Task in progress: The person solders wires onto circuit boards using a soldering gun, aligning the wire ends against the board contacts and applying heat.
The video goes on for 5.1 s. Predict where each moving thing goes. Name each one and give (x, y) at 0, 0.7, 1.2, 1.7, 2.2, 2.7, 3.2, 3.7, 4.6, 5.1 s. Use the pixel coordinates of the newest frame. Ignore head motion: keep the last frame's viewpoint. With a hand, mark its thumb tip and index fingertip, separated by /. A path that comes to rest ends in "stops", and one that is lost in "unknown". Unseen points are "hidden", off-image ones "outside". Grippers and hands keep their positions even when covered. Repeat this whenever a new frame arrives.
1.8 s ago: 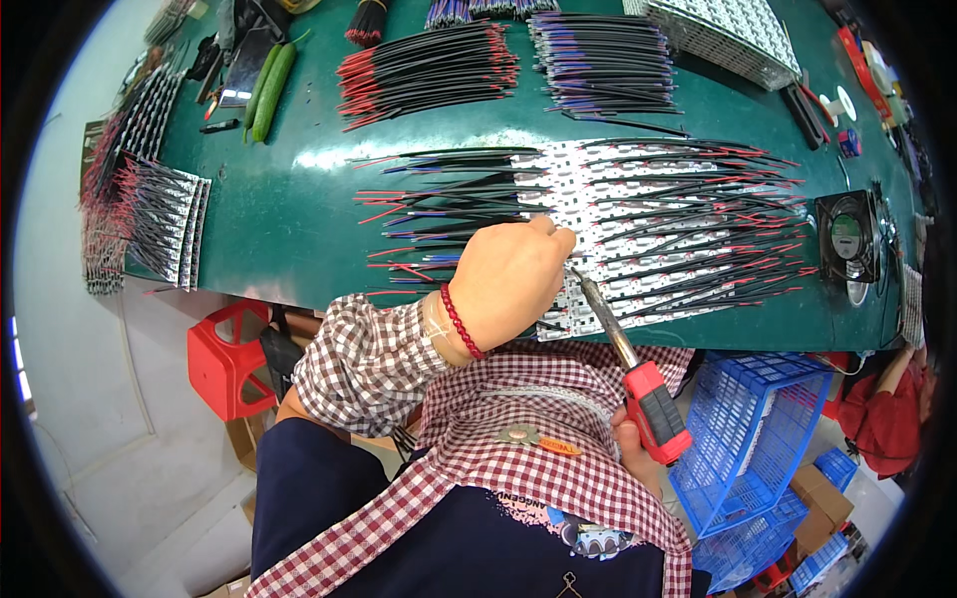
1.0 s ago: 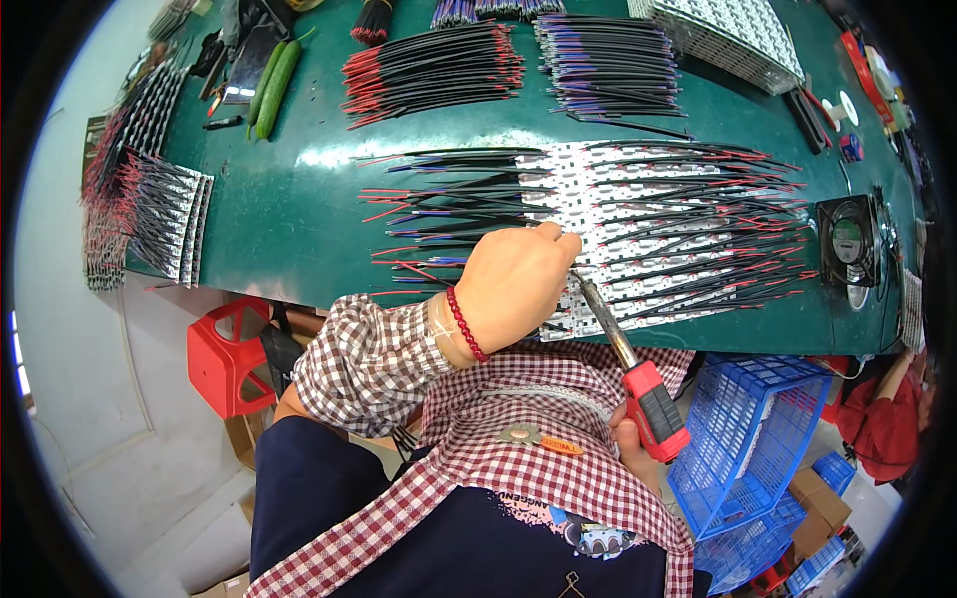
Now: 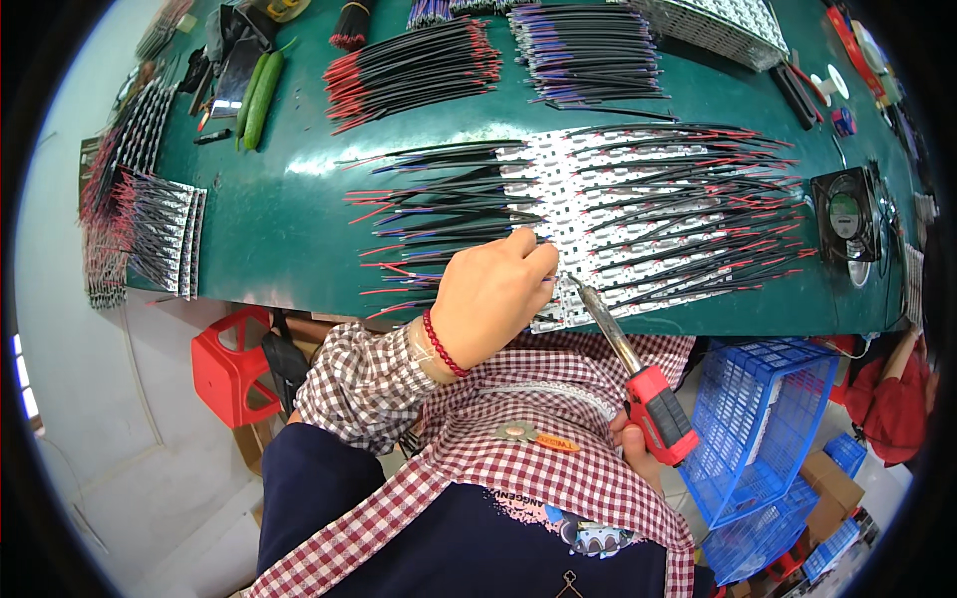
red soldering gun: (649, 390) (638, 391) (648, 394) (643, 393) (655, 396) (680, 383) (746, 369) (837, 384) (878, 277) (879, 276)
small bunch of red-tipped black wires: (443, 296) (442, 299) (441, 299) (444, 303) (446, 302) (445, 299) (479, 305) (473, 311) hidden hidden
left hand: (543, 276)/(540, 272) (551, 276)/(541, 270) (548, 279)/(538, 271) (547, 286)/(542, 275) (543, 288)/(543, 278) (549, 299)/(546, 281) (526, 312)/(521, 297) (526, 306)/(523, 295) (506, 282)/(513, 279) (503, 288)/(512, 281)
right hand: (620, 429)/(618, 418) (609, 428)/(612, 423) (618, 431)/(618, 426) (614, 431)/(614, 426) (622, 433)/(616, 429) (676, 421)/(651, 392) (751, 400)/(720, 381) (832, 410)/(823, 385) (882, 272)/(873, 272) (882, 274)/(876, 276)

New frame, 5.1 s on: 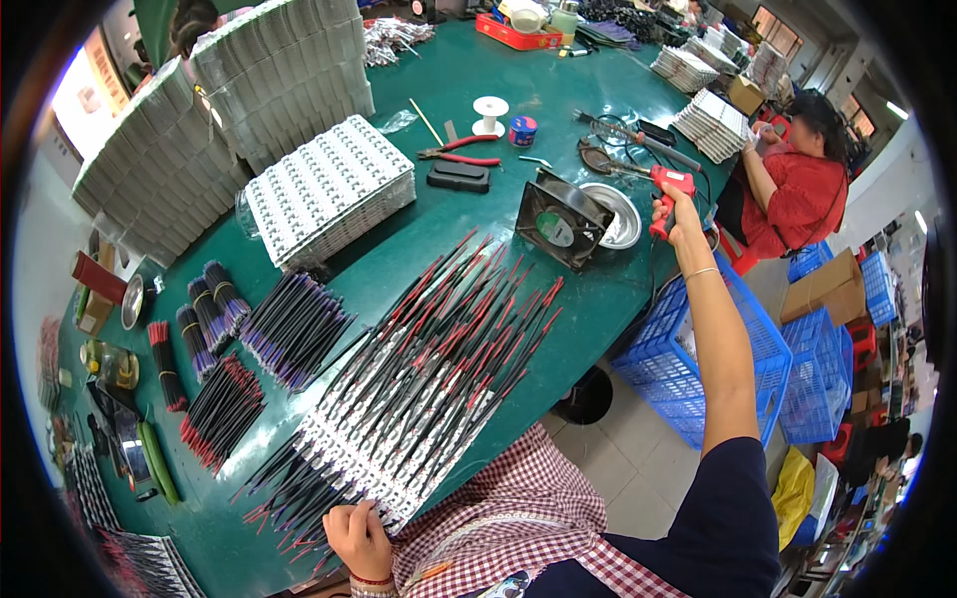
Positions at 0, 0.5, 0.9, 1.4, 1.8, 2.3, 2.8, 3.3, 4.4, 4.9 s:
red soldering gun: (664, 184) (662, 178) (690, 237) (570, 462) (527, 494) (520, 501) (521, 501) (531, 500) (535, 499) (570, 470)
small bunch of red-tipped black wires: hidden hidden (357, 529) (358, 529) (340, 540) (342, 537) (340, 536) (343, 539) (347, 536) (224, 397)
left hand: (368, 512)/(369, 505) (372, 508)/(373, 503) (370, 512)/(366, 517) (379, 506)/(374, 507) (384, 502)/(378, 504) (384, 498)/(380, 498) (382, 495)/(378, 499) (386, 499)/(382, 501) (391, 502)/(384, 504) (262, 402)/(241, 376)
right hand: (663, 180)/(661, 187) (660, 173)/(659, 181) (696, 245)/(673, 245) (571, 503)/(558, 471) (531, 531)/(524, 506) (521, 536)/(522, 538) (523, 538)/(523, 538) (534, 535)/(529, 533) (535, 534)/(532, 534) (570, 503)/(558, 477)

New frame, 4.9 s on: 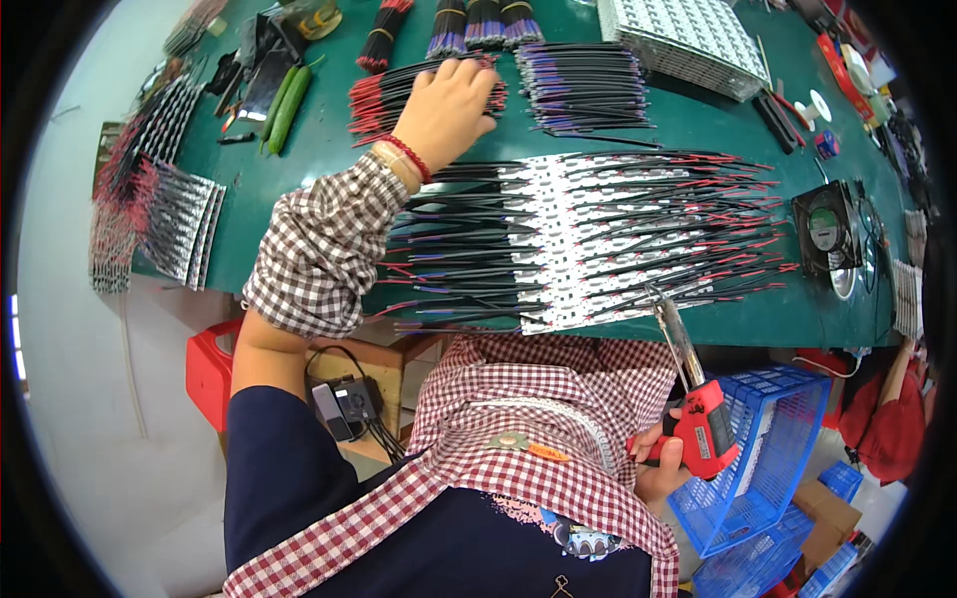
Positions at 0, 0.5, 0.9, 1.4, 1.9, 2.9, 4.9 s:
red soldering gun: (698, 411) (743, 421) (748, 421) (746, 412) (671, 427) (632, 418) (630, 421)
small bunch of purple-tipped black wires: hidden (601, 105) (590, 65) (483, 62) (517, 306) (530, 306) (542, 302)
left hand: (486, 116)/(494, 78) (607, 117)/(608, 101) (604, 85)/(602, 78) (506, 64)/(503, 61) (537, 313)/(531, 299) (541, 313)/(531, 303) (547, 312)/(537, 300)
right hand: (676, 440)/(678, 410) (720, 443)/(719, 412) (728, 440)/(726, 410) (723, 437)/(721, 403) (654, 463)/(631, 450) (604, 453)/(602, 449) (599, 457)/(601, 454)

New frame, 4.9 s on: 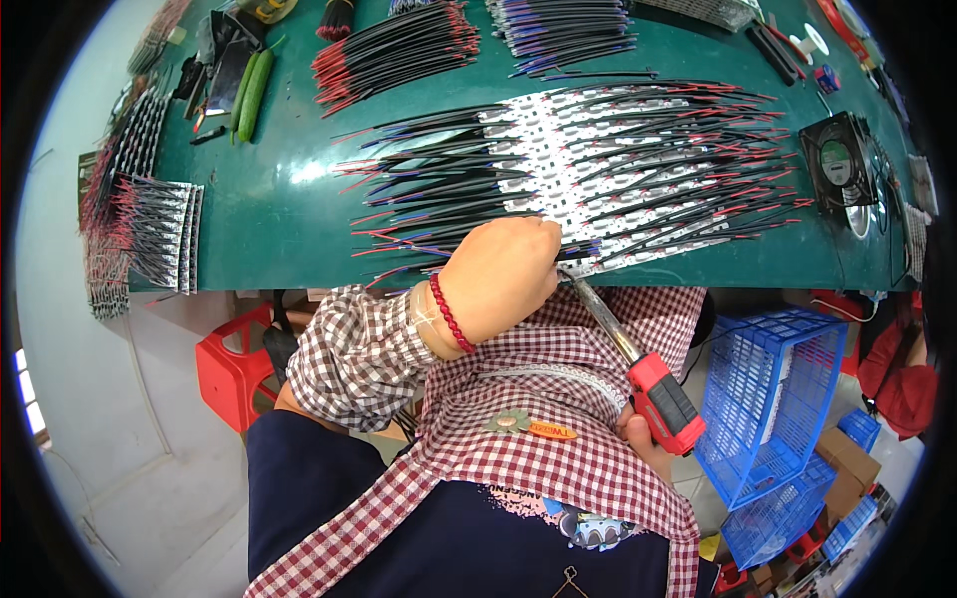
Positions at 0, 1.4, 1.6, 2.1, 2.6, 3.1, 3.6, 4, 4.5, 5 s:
red soldering gun: (650, 378) (656, 381) (653, 381) (651, 380) (652, 381) (715, 389) (772, 358) (804, 345) (832, 378) (844, 363)
small bunch of purple-tipped black wires: (541, 256) (539, 260) (539, 261) (540, 267) (541, 267) (541, 267) (455, 246) (611, 229) (604, 222) (592, 191)
left hand: (548, 266)/(536, 254) (550, 269)/(537, 259) (550, 270)/(538, 259) (549, 276)/(538, 262) (548, 277)/(536, 263) (545, 278)/(534, 264) (475, 247)/(456, 243) (625, 240)/(609, 176) (600, 205)/(604, 186) (598, 204)/(592, 189)
right hand: (620, 420)/(622, 417) (628, 423)/(629, 413) (626, 422)/(627, 414) (625, 418)/(624, 418) (623, 421)/(624, 417) (688, 422)/(684, 380) (759, 390)/(747, 345) (792, 377)/(776, 331) (820, 398)/(813, 357) (832, 391)/(823, 342)

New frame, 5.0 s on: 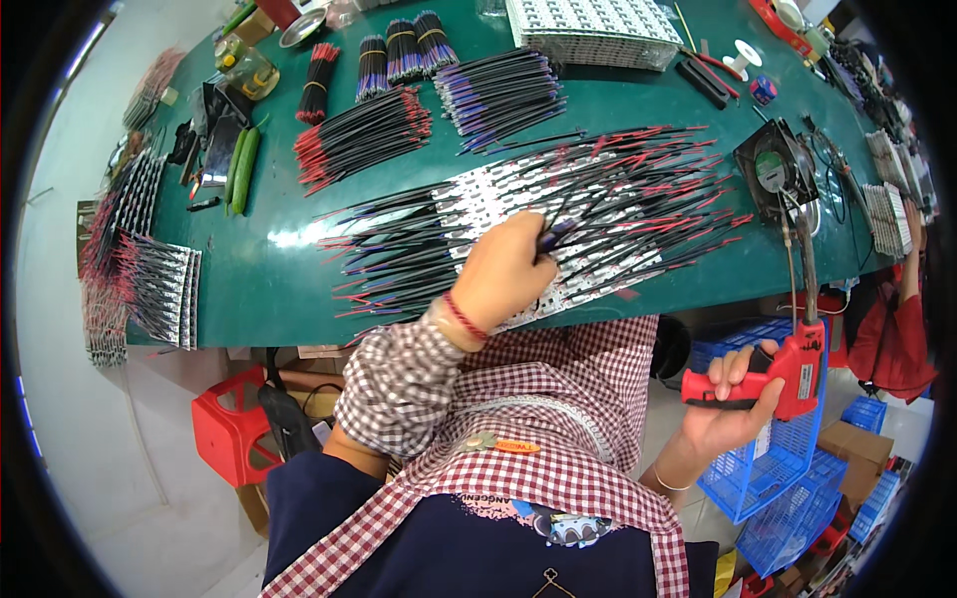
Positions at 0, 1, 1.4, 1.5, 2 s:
red soldering gun: (792, 354) (746, 274) (748, 275) (747, 271) (756, 272)
small bunch of purple-tipped black wires: (535, 247) (514, 187) (505, 173) (503, 174) (512, 184)
left hand: (541, 257)/(535, 244) (528, 204)/(512, 167) (526, 183)/(507, 160) (530, 186)/(509, 163) (524, 190)/(514, 172)
right hand: (784, 383)/(768, 340) (731, 290)/(728, 258) (732, 293)/(729, 263) (730, 293)/(728, 262) (740, 294)/(738, 260)

